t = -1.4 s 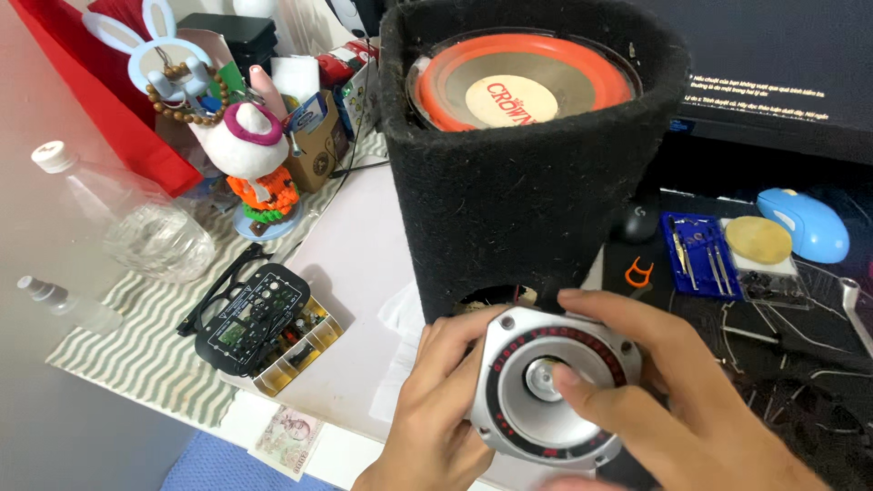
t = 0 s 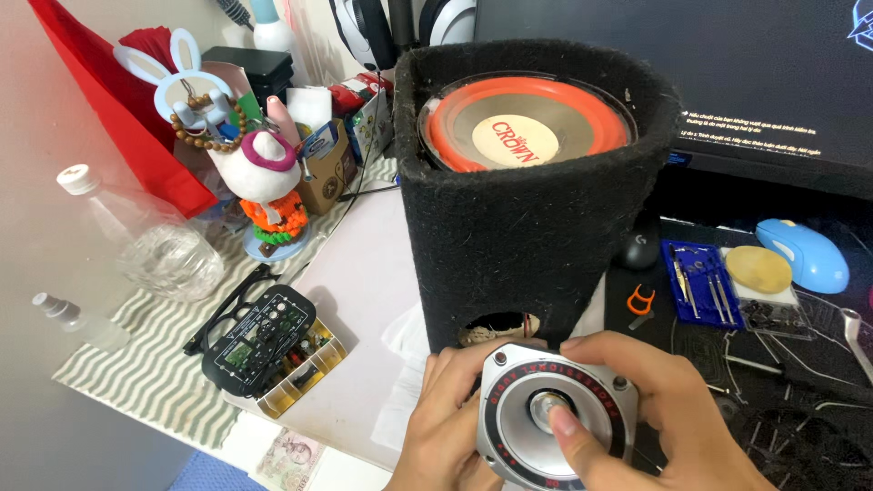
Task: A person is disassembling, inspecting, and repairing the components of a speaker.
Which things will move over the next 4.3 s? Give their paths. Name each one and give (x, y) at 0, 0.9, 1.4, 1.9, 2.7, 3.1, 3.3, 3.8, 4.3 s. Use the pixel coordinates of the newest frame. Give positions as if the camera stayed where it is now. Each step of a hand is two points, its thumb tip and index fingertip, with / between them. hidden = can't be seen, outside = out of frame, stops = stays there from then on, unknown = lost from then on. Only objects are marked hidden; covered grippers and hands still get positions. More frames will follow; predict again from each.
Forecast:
silver horn tweeter with red lettering: (555, 416) (554, 414) (524, 402) (451, 383) (522, 405) (553, 410) (558, 421) (555, 418) (546, 408)
left hand: (529, 421)/(540, 377) (529, 425)/(543, 382) (522, 397)/(528, 370) (487, 402)/(490, 319) (519, 392)/(516, 382) (522, 407)/(524, 368) (535, 437)/(540, 390) (537, 418)/(539, 400) (539, 408)/(536, 404)
right hand: (559, 431)/(570, 350) (558, 432)/(569, 345) (529, 427)/(558, 338) (539, 452)/(543, 365) (579, 435)/(612, 339) (550, 414)/(598, 337) (550, 429)/(596, 363) (545, 422)/(583, 381) (541, 411)/(582, 362)

